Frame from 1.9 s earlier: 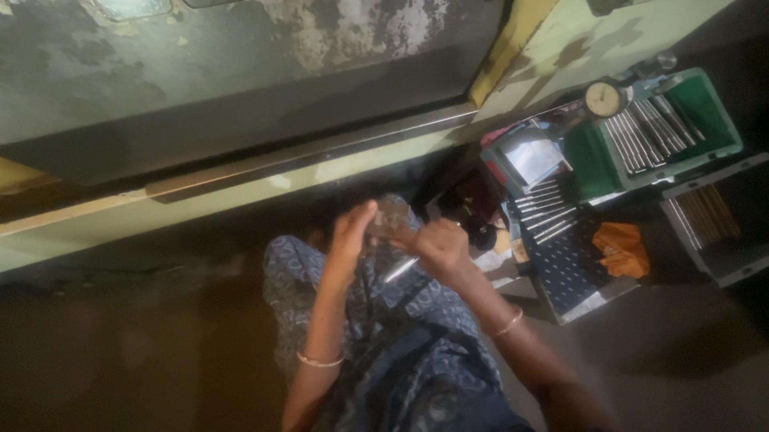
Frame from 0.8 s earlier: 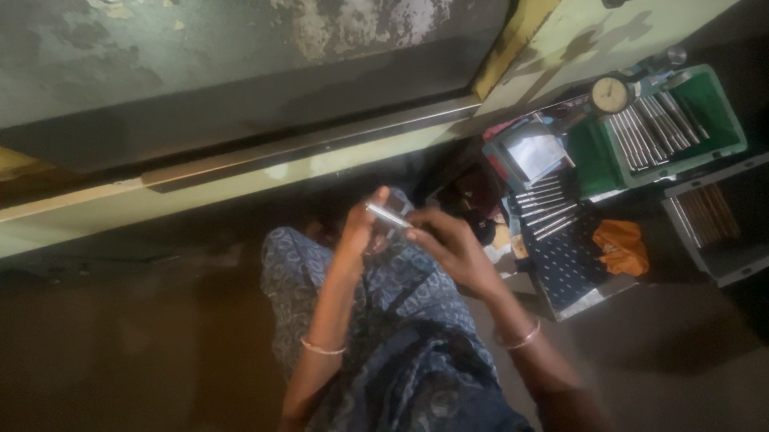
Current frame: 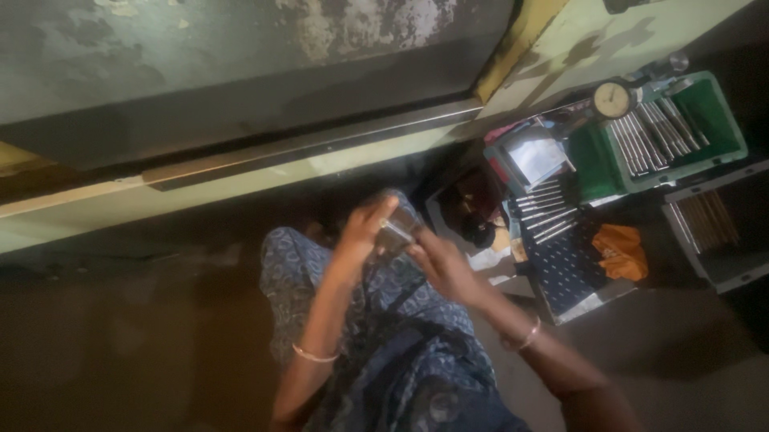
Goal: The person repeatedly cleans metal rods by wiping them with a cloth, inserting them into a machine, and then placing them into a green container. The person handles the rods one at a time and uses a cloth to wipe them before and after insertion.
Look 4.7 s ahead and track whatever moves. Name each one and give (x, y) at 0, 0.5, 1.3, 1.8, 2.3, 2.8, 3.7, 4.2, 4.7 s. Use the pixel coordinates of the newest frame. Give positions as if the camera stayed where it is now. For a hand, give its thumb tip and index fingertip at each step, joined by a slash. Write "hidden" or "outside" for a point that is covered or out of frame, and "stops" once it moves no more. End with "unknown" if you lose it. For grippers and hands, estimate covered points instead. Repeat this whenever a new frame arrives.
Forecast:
shiny metal rod: (401, 233) (419, 246) (421, 231) (401, 210) (408, 211) (413, 237) (409, 231) (411, 233) (414, 241)
small flat metal gauge block: (396, 229) (413, 237) (415, 225) (397, 207) (404, 212) (408, 231) (403, 223) (407, 232) (411, 234)
left hand: (390, 204)/(398, 215) (407, 213)/(415, 223) (400, 197)/(408, 216) (380, 188)/(395, 205) (387, 191)/(398, 202) (401, 203)/(408, 224) (386, 196)/(400, 215) (403, 201)/(406, 224) (400, 205)/(407, 226)
right hand: (411, 250)/(408, 245) (422, 258)/(422, 250) (416, 248)/(413, 248) (420, 225)/(423, 212) (421, 232)/(426, 213) (417, 254)/(425, 231) (420, 253)/(412, 233) (425, 255)/(423, 263) (404, 265)/(406, 251)

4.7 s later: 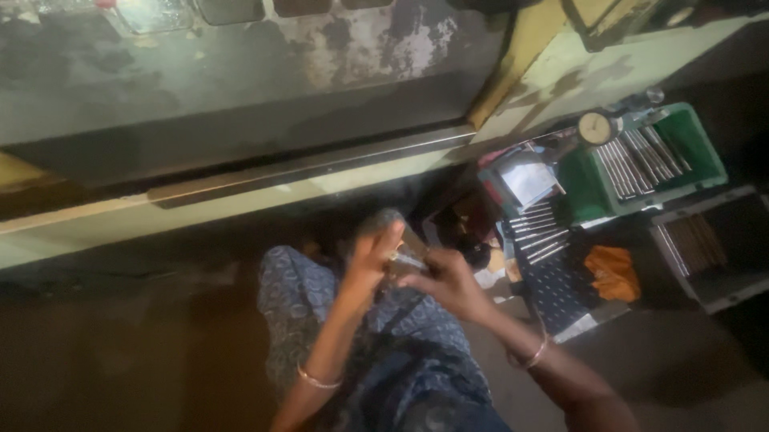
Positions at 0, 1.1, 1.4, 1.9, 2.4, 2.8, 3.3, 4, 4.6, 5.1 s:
shiny metal rod: (411, 260) (393, 248) (411, 247) (552, 171) (556, 160) (585, 157) (622, 167) hidden hidden hidden
small flat metal gauge block: (408, 253) (380, 251) (402, 248) (442, 236) (455, 230) (478, 230) (509, 241) (520, 266) (552, 216) (496, 229)
metal rod with brownish end: (549, 254) (549, 254) (549, 254) (549, 254) (549, 254) (549, 254) (549, 254) (555, 241) (546, 223) (495, 240)
left hand: (397, 225)/(404, 246) (358, 221)/(383, 224) (390, 219)/(402, 224) (430, 216)/(437, 209) (442, 221)/(448, 218) (474, 217)/(478, 217) (502, 227)/(508, 226) (510, 242)/(514, 237) (518, 216)/(539, 204) (469, 235)/(480, 221)
right hand: (402, 283)/(403, 270) (395, 257)/(408, 250) (410, 265)/(423, 236) (553, 184)/(557, 177) (558, 169)/(571, 143) (588, 172)/(596, 171) (619, 163)/(628, 160) (551, 236)/(545, 237) (565, 221)/(553, 226) (505, 241)/(492, 251)

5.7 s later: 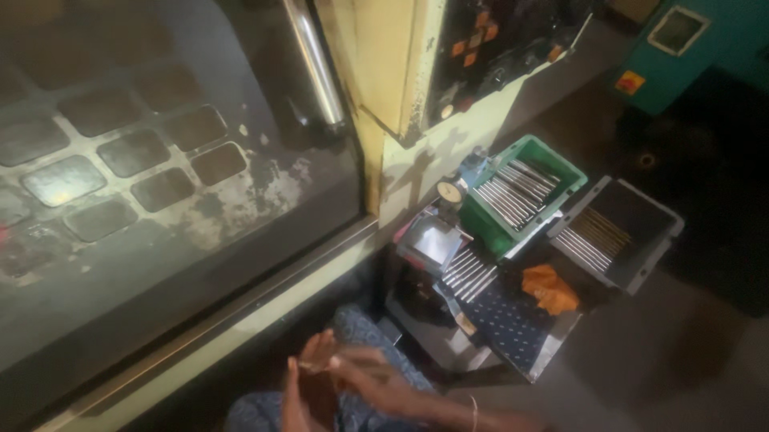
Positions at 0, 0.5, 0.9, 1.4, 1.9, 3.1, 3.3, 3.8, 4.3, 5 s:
metal rod with brownish end: (341, 364) (328, 407) (332, 385) (325, 388) (328, 393) (331, 395) (330, 395) (329, 395) (317, 352) (311, 393)
left hand: (286, 365)/(310, 339) (273, 386)/(291, 357) (280, 382)/(292, 354) (278, 392)/(288, 364) (275, 394)/(291, 371) (279, 397)/(293, 372) (277, 395)/(290, 369) (273, 401)/(291, 370) (303, 377)/(289, 349) (311, 388)/(303, 367)
right hand: (333, 362)/(322, 368) (305, 409)/(288, 397) (319, 377)/(306, 368) (315, 383)/(302, 376) (317, 380)/(304, 379) (318, 384)/(304, 379) (317, 384)/(303, 380) (317, 382)/(305, 386) (335, 311)/(318, 341) (346, 338)/(325, 347)

